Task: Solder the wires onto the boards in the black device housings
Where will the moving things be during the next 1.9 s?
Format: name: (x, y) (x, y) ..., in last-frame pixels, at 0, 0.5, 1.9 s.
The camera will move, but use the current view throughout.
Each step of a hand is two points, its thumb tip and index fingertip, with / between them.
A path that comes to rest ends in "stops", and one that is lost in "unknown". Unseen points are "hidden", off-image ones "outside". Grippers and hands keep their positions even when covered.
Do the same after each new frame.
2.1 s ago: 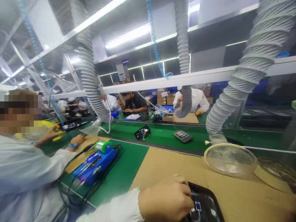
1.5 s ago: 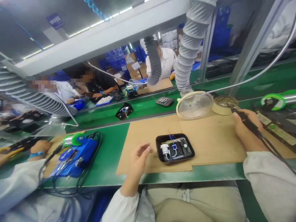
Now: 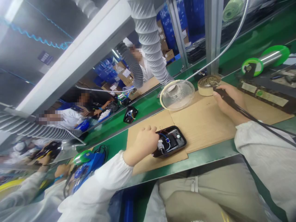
black-handled soldering iron: (226, 97) (226, 98) (228, 113)
left hand: (156, 140)/(155, 141) (158, 142)/(156, 144) (157, 134)/(160, 139)
right hand: (214, 94)/(215, 88) (214, 94)/(215, 88) (213, 107)/(213, 101)

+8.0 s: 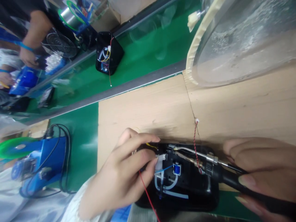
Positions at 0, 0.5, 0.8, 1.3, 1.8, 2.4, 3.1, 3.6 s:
black device housing with wires: (178, 178) (180, 183) hidden (186, 183) (187, 177) (188, 173) (183, 169) (181, 177)
left hand: (152, 157)/(157, 162) (152, 154)/(157, 155) unknown

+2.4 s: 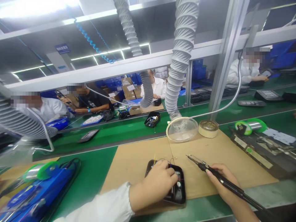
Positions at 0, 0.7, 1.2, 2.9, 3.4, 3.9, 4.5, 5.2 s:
black-handled soldering iron: (215, 175) (216, 174) (213, 186) (198, 186) (209, 187) (205, 187) (206, 187) (211, 186)
left hand: (176, 186)/(173, 184) (166, 168)/(164, 173) (167, 171)/(163, 175) unknown
right hand: (208, 171)/(211, 168) (208, 173)/(213, 170) (209, 187)/(211, 182) (197, 198)/(198, 189) (199, 193)/(198, 182) (201, 190)/(200, 181) (202, 190)/(201, 182) (205, 186)/(208, 183)

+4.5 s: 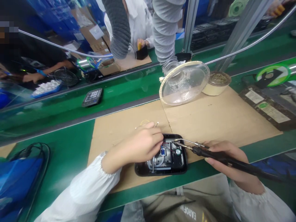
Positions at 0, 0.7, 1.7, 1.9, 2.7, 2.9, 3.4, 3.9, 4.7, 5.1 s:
black device housing with wires: (162, 155) (163, 158) (165, 158) (165, 157) (166, 158) (166, 158) (170, 161) (171, 154) (166, 161) (169, 165)
black-handled soldering iron: (215, 155) (216, 150) (238, 102) (235, 102) (239, 101) (240, 101) (252, 104) (243, 103) (241, 100) (241, 98)
left hand: (163, 142)/(158, 146) (164, 141)/(159, 145) (164, 140)/(161, 145) (165, 141)/(161, 146) (166, 142)/(164, 143) (167, 145)/(166, 143) (166, 144)/(165, 148) (167, 142)/(166, 145) (166, 138)/(163, 144) (162, 148)/(160, 153)
right hand: (208, 157)/(211, 152) (209, 150)/(212, 147) (223, 94)/(227, 89) (226, 96)/(226, 91) (231, 94)/(232, 89) (230, 94)/(232, 89) (233, 92)/(234, 90) (232, 93)/(234, 89) stops

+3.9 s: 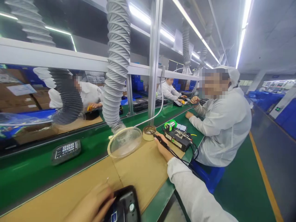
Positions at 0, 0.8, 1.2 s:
black device housing with wires: (119, 213) (112, 221) (112, 215)
left hand: (114, 197)/(114, 205) (111, 191)/(110, 202) (106, 199)/(104, 209)

